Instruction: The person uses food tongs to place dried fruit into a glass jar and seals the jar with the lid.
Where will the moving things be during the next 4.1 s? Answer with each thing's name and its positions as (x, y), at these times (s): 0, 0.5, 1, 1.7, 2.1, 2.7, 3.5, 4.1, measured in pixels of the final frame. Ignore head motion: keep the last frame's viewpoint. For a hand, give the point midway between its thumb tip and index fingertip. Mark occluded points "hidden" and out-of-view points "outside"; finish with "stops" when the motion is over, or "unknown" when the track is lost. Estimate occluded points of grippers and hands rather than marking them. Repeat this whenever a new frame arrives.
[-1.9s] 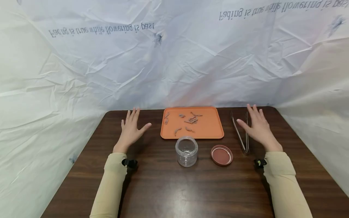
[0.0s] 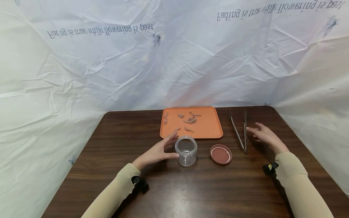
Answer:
metal food tongs: (240, 131) (240, 131) (239, 130) (241, 126) (243, 121) (247, 113) (219, 110) (205, 109)
left hand: (179, 144) (185, 146) stops
right hand: (255, 125) (245, 127) (242, 132) (245, 133) (250, 126) (254, 117) (225, 113) (210, 112)

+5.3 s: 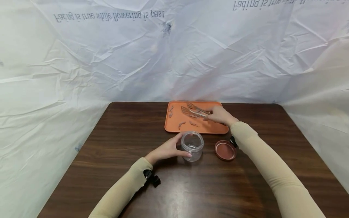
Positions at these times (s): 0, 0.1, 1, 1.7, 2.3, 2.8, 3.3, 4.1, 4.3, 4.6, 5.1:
metal food tongs: (200, 113) (200, 112) (202, 113) (204, 110) (209, 100) (220, 95) (225, 100) (220, 129) (219, 133) (217, 137) (215, 138)
short curled dried fruit piece: hidden hidden (186, 108) (189, 104) (190, 92) (196, 86) (198, 91) (192, 129) (190, 135) (188, 139) (186, 141)
right hand: (205, 116) (204, 116) (206, 116) (209, 113) (214, 103) (227, 99) (240, 107) (234, 134) (232, 139) (229, 142) (226, 143)

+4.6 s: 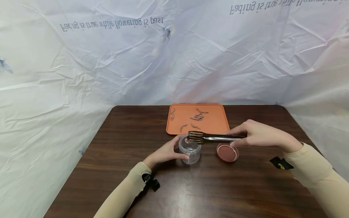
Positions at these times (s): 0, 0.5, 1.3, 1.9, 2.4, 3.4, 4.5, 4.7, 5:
metal food tongs: (216, 138) (214, 139) (215, 134) (221, 112) (222, 107) (217, 118) (213, 129) stops
right hand: (228, 143) (225, 144) (226, 138) (232, 117) (233, 112) (227, 122) (224, 132) stops

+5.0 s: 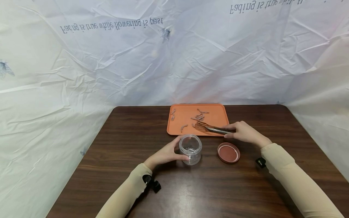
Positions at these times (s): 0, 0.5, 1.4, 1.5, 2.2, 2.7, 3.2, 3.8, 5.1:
metal food tongs: (214, 129) (215, 128) (220, 119) (222, 117) (227, 108) (229, 112) (225, 125) (219, 136) (214, 140)
thin dried fruit strip: (195, 127) (196, 125) (198, 113) (199, 111) (201, 102) (200, 108) (194, 122) (189, 144) hidden
right hand: (225, 132) (227, 132) (230, 123) (231, 122) (239, 113) (242, 118) (241, 129) (232, 140) (226, 144)

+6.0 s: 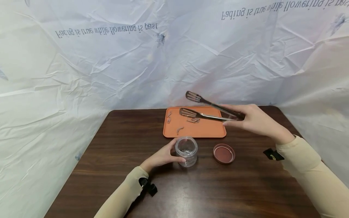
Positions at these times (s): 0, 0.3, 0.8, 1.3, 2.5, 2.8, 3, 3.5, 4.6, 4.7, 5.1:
metal food tongs: (213, 111) (216, 98) (218, 95) (219, 101) (214, 112) (213, 114) (213, 114) (213, 116) (213, 117) (213, 115) (216, 106)
long bent dried fruit strip: (198, 115) (198, 115) (198, 115) (198, 115) (198, 115) (198, 115) (198, 115) (197, 114) (197, 111) (197, 108) (197, 97)
right hand: (224, 115) (226, 104) (226, 100) (226, 106) (220, 116) (220, 117) (220, 118) (219, 120) (218, 121) (219, 119) (222, 110)

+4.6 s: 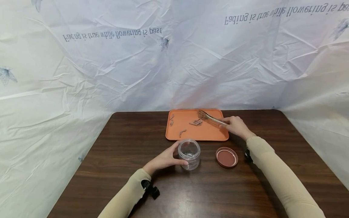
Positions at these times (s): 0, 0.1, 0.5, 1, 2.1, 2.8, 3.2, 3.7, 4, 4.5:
metal food tongs: (215, 120) (216, 118) (219, 109) (224, 98) (222, 100) (221, 121) (219, 128) (217, 140) (217, 142) (216, 145)
long bent dried fruit strip: (200, 114) (200, 111) (200, 99) (203, 86) (191, 89) (181, 115) (181, 126) (184, 141) (186, 144) (187, 147)
right hand: (221, 124) (222, 122) (225, 113) (231, 102) (236, 107) (238, 127) (233, 134) (230, 145) (229, 146) (228, 148)

